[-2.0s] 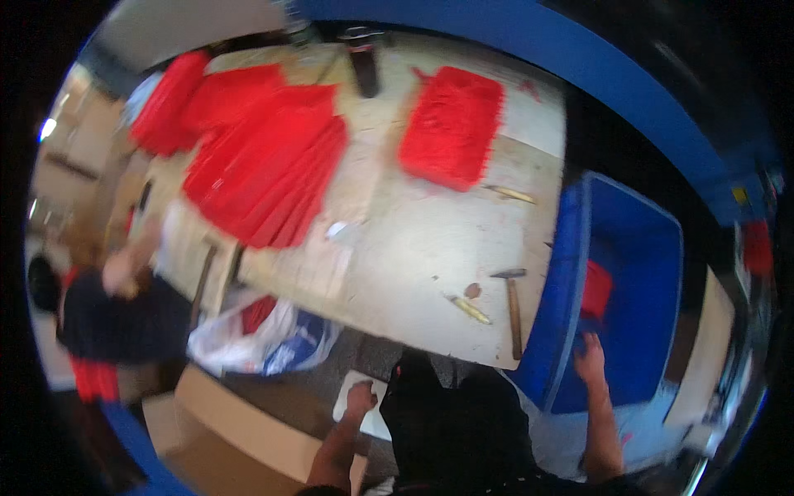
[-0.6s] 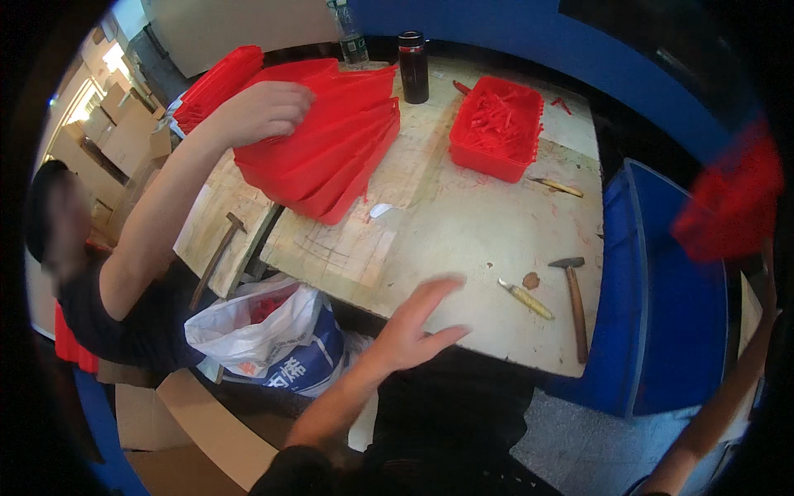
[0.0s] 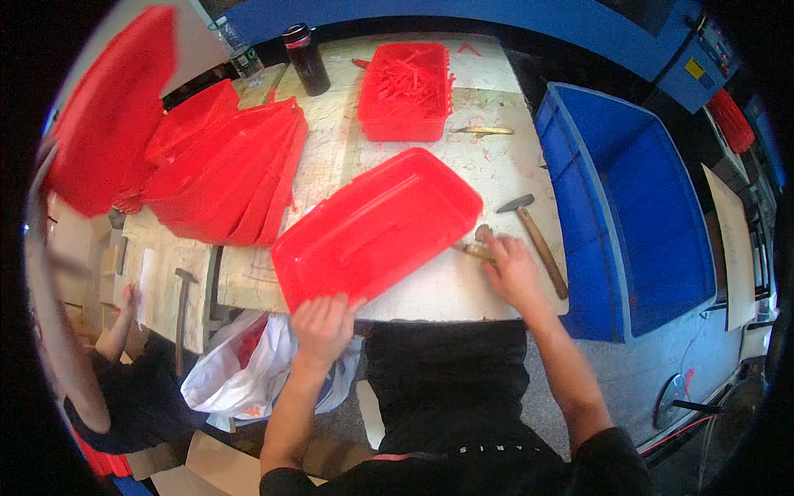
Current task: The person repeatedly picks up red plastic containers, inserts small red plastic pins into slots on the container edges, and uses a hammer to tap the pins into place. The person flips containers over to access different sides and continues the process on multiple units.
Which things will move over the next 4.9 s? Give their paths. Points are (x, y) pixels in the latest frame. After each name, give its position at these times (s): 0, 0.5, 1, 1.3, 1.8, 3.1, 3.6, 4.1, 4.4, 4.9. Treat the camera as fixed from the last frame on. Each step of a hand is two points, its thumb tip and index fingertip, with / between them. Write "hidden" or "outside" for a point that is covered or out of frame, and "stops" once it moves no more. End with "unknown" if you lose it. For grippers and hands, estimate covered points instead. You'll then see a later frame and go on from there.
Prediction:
red plastic toolbox lid: (376, 232) (394, 246) (422, 323) (431, 326) (433, 326) (425, 338) (424, 341) (429, 335) (414, 320) (414, 300)
yellow-handled trimming knife: (475, 250) (523, 258) (506, 307) (508, 306) (504, 293) (513, 291) (531, 328) (532, 345) (534, 331) (536, 307)
left hand: (355, 303)/(343, 304) (390, 211)/(376, 188) (433, 271)/(414, 271) (453, 275)/(433, 276) (456, 278)/(434, 277) (462, 275)/(442, 277) (461, 275)/(444, 277) (446, 278)/(432, 280) (398, 246)/(395, 232) (346, 351)/(340, 365)
right hand: (486, 263)/(487, 242) (531, 264)/(531, 254) (507, 299)/(500, 306) (509, 297)/(502, 316) (505, 286)/(503, 309) (517, 295)/(525, 301) (531, 329)/(538, 336) (518, 362)/(537, 350) (519, 316)/(524, 315) (541, 309)/(531, 314)

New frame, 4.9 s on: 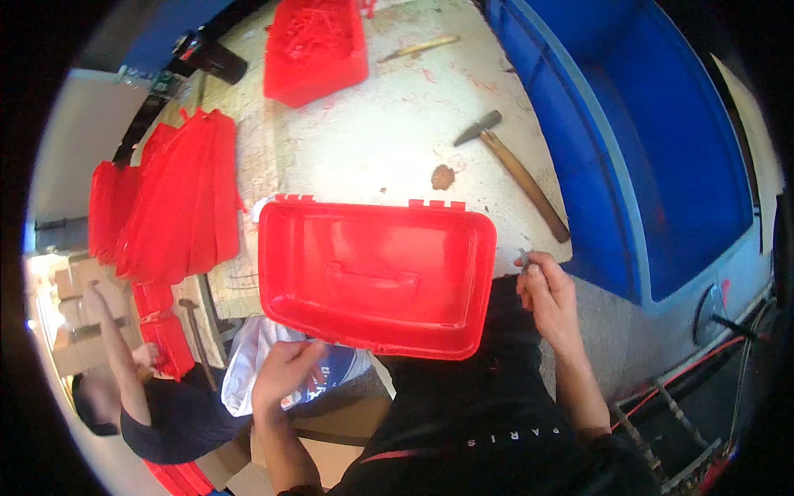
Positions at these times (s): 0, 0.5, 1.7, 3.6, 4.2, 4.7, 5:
red plastic toolbox lid: (375, 278) (383, 280) (399, 344) (409, 356) stops
yellow-handled trimming knife: (524, 262) (498, 257) (517, 271) (528, 287) (535, 318) (542, 328) (548, 326)
left hand: (322, 346)/(324, 357) (434, 229)/(405, 220) (408, 252)/(425, 211) (411, 263)/(423, 234) stops
right hand: (529, 265)/(518, 271) (498, 259)/(490, 278) (522, 271)/(528, 277) (531, 293)/(542, 302) (537, 322)/(548, 330) (545, 332)/(554, 336) (541, 329)/(554, 332)

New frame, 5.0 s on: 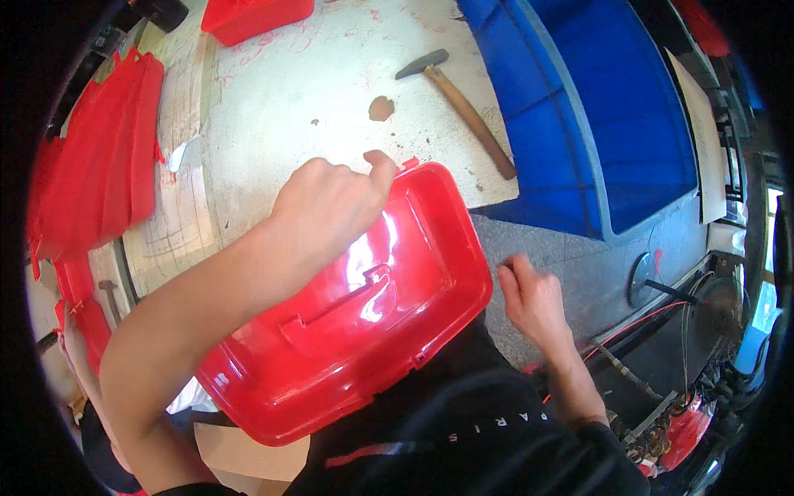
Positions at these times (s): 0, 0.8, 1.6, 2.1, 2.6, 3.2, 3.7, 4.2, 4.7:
red plastic toolbox lid: (347, 304) (330, 110) (235, 169) (288, 172) (288, 172) (288, 172) (291, 179) (273, 136) (312, 153)
yellow-handled trimming knife: (502, 264) (527, 208) (450, 125) stops
red plastic pin strip: hidden hidden hidden hidden outside (424, 263) (452, 213) (414, 275) (393, 286)
left hand: (347, 194)/(365, 157) (173, 158)/(183, 56) (188, 218)/(153, 200) (185, 276)/(163, 272) (173, 182)/(162, 162) (345, 238)/(366, 240) (336, 245)/(356, 236) (293, 267)/(280, 247) (293, 271)/(284, 254)
right hand: (494, 269)/(508, 273) (518, 221)/(526, 217) (428, 56)/(430, 56) (269, 13)/(265, 13) outside (424, 299)/(406, 256) (470, 217)/(461, 232) (401, 254)/(399, 267) (382, 257)/(379, 271)

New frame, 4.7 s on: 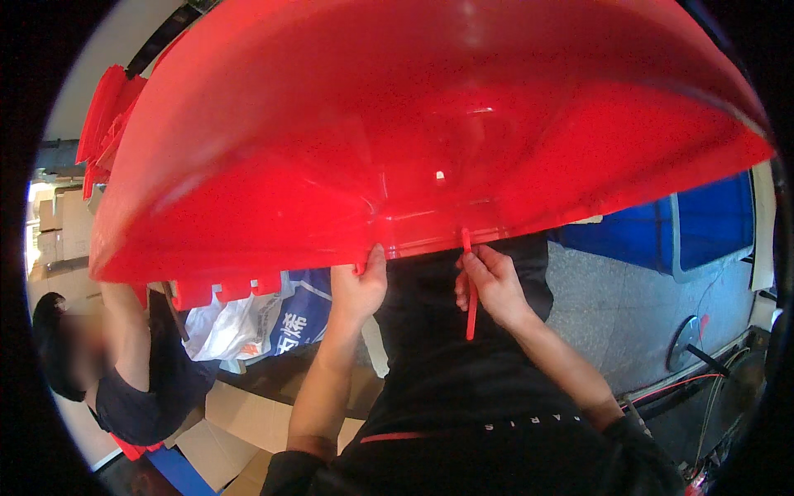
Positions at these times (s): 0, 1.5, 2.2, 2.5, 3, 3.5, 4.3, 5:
red plastic toolbox lid: (416, 143) (362, 137) (431, 132) (437, 132) (453, 190) (493, 123) (473, 151) (328, 183)
wooden-handled hammer: (554, 123) (554, 123) (542, 248) (527, 310) (512, 280) (492, 246) (608, 357) (582, 188)
red plastic pin strip: (470, 285) (455, 304) (465, 300) (467, 300) (473, 301) (479, 301) (458, 300) (388, 202)
left hand: (376, 248)/(372, 229) (452, 241)/(453, 247) (457, 236)/(456, 237) (458, 234)/(459, 235) (456, 241)/(459, 232) (468, 237)/(468, 235) (440, 234)/(443, 227) (353, 87)/(359, 69)
right hand: (466, 255)/(459, 268) (512, 230)/(517, 176) (601, 153)/(593, 152) (520, 328)/(547, 280) (519, 297)/(522, 271) (515, 289)/(521, 257) (590, 325)/(591, 314) outside

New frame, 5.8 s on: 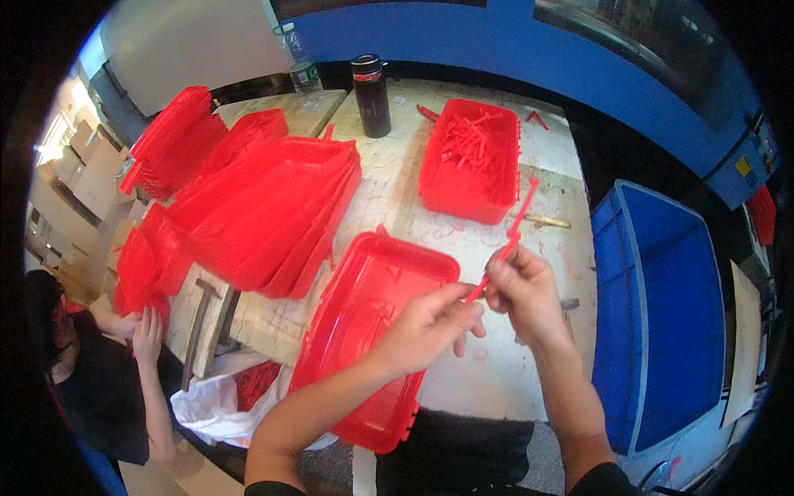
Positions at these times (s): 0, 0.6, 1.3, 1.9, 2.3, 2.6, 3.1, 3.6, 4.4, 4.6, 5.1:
red plastic toolbox lid: (372, 337) (372, 337) (408, 302) (462, 340) (453, 343) (434, 331) (425, 315) (436, 310) (430, 307) (454, 310) (505, 309)
red plastic pin strip: (381, 233) (381, 233) (449, 403) outside outside (261, 472) (203, 444) (206, 349) (228, 428) (269, 411) (501, 354)
red plastic pin strip: (509, 242) (478, 414) (487, 451) (466, 455) (453, 457) (451, 457) (451, 449) (440, 464) (447, 464) (453, 463) (465, 465)
left hand: (467, 304)/(479, 298) (413, 418)/(414, 396) (409, 401)/(400, 380) (412, 416)/(415, 406) (407, 411)/(405, 399) (411, 413)/(407, 398) (442, 424)/(455, 423) (446, 412)/(458, 418) (445, 415)/(445, 416) (450, 415)/(449, 415) (457, 417)/(459, 416)
right hand: (495, 262)/(492, 265) (472, 433)/(465, 413) (493, 444)/(480, 442) (464, 437)/(455, 442) (450, 438)/(443, 445) (451, 437)/(445, 444) (452, 433)/(447, 436) (524, 417)/(547, 393) (568, 358)/(578, 350) (580, 364)/(586, 353) (492, 460)/(503, 442)

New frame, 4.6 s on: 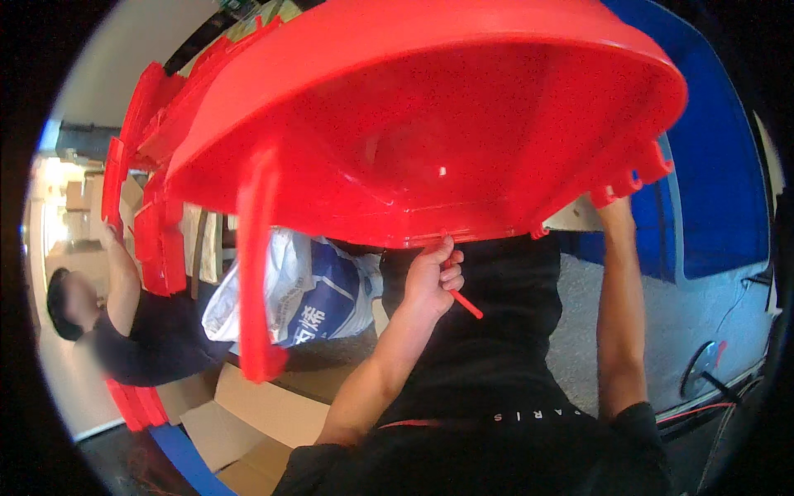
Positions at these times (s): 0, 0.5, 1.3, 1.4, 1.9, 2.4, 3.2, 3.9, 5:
red plastic toolbox lid: (428, 124) (479, 110) (477, 131) (476, 124) (401, 158) (397, 138) (410, 135) (410, 135) (412, 125)
wooden-handled hammer: hidden hidden (514, 259) (564, 312) (580, 141) (587, 156) stops
red plastic pin strip: (256, 273) (486, 153) (426, 337) (397, 182) (299, 94) (301, 70) (308, 72) (308, 72) (297, 96)
red plastic pin strip: (463, 300) (476, 301) (483, 307) (464, 293) hidden hidden hidden hidden hidden
red plastic carry handle: hidden hidden hidden hidden hidden hidden hidden (216, 280) (471, 176)
left hand: (446, 237)/(447, 239) (453, 237)/(456, 236) (454, 237)/(459, 238) (449, 233)/(459, 235) (414, 257)/(437, 260) (275, 218)/(275, 208) (306, 274)/(305, 279) (217, 304)/(217, 316) (375, 196)/(382, 175)
right hand: (589, 160)/(595, 150) (499, 285)/(508, 257) (531, 300)/(535, 278) (560, 324)/(564, 305) (586, 179)/(596, 165) (457, 238)/(435, 212) (520, 298)/(514, 281) (303, 318)/(270, 292) (457, 236)/(436, 207)

